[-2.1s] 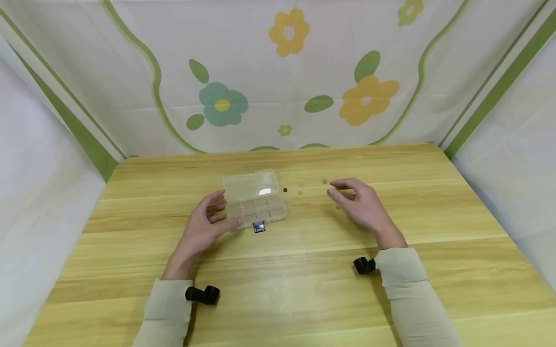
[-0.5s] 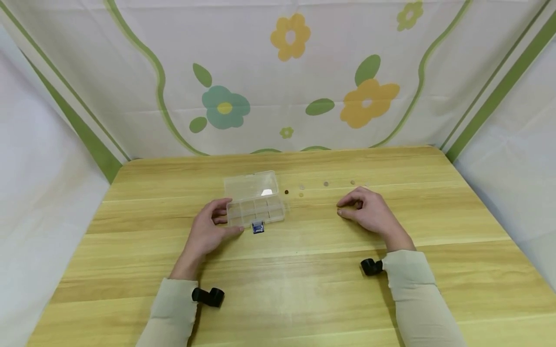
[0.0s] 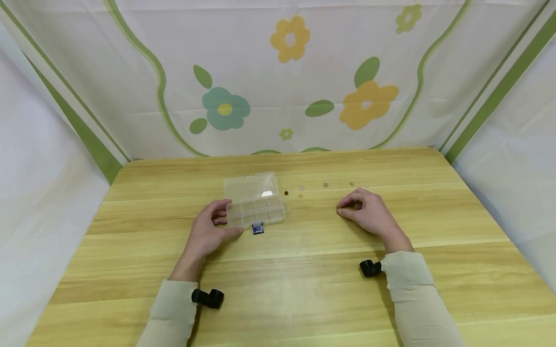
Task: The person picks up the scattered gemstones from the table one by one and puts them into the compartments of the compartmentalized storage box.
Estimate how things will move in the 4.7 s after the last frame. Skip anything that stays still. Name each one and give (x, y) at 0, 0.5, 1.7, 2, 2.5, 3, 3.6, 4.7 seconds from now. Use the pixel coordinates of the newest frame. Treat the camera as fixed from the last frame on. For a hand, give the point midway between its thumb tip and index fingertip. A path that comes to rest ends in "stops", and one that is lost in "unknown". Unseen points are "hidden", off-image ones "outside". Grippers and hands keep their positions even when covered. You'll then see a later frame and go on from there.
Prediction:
pale amber gemstone: (338, 207) (336, 207) (322, 203) (319, 202) (306, 203) (293, 206) (281, 210) (279, 214)
right hand: (339, 210) (338, 208) (324, 202) (321, 202) (308, 203) (294, 207) (282, 211) (280, 214)

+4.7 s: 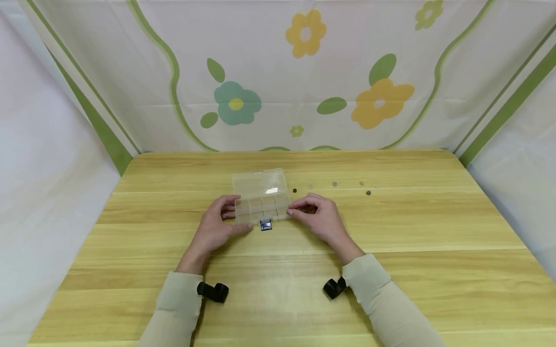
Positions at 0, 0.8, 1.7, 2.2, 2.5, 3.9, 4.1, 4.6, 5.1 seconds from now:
right hand: (289, 211) (288, 212) (289, 212) (298, 205) (306, 200) (309, 196) stops

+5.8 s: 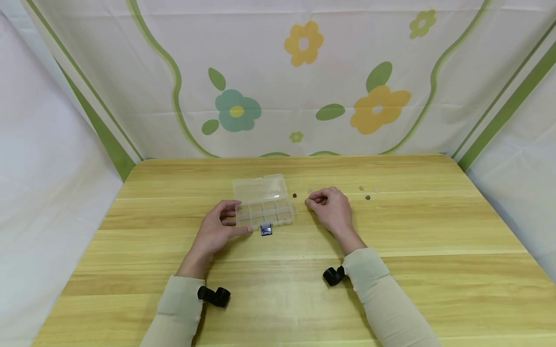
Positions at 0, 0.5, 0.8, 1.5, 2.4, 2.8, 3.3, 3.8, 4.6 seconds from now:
yellow gemstone: (307, 200) (304, 198) (298, 198) (290, 200) (286, 202) (287, 202) (287, 202) hidden hidden
right hand: (308, 201) (305, 199) (300, 199) (290, 201) (288, 202) (287, 203) (287, 203) (294, 197) (302, 193)

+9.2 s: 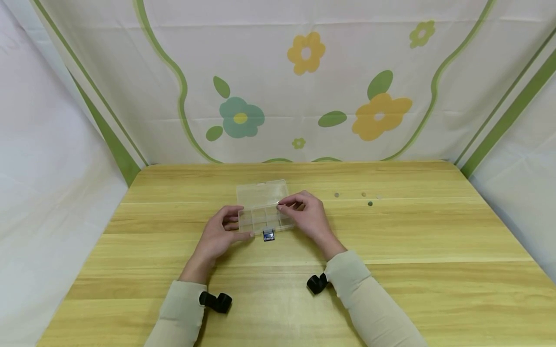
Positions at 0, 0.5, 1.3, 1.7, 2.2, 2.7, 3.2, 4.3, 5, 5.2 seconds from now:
right hand: (279, 207) (275, 210) (276, 211) (279, 207) (295, 198) (305, 197) (312, 198) stops

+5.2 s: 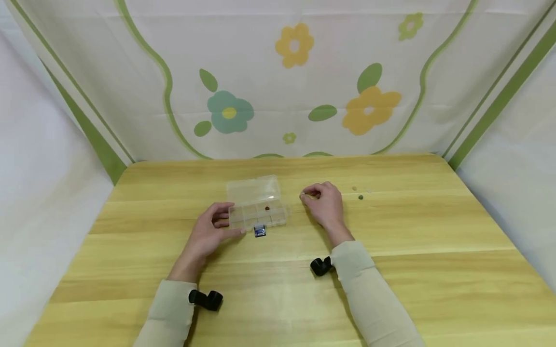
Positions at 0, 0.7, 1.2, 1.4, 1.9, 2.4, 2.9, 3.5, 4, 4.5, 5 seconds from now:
whitish translucent gemstone: (302, 194) (303, 194) (302, 194) (302, 194) (302, 194) (302, 193) (295, 191) (287, 193) (277, 199) (268, 208) (267, 211)
right hand: (303, 195) (302, 196) (302, 196) (302, 195) (302, 195) (301, 194) (295, 192) (287, 195) (277, 199) (268, 211) (267, 216)

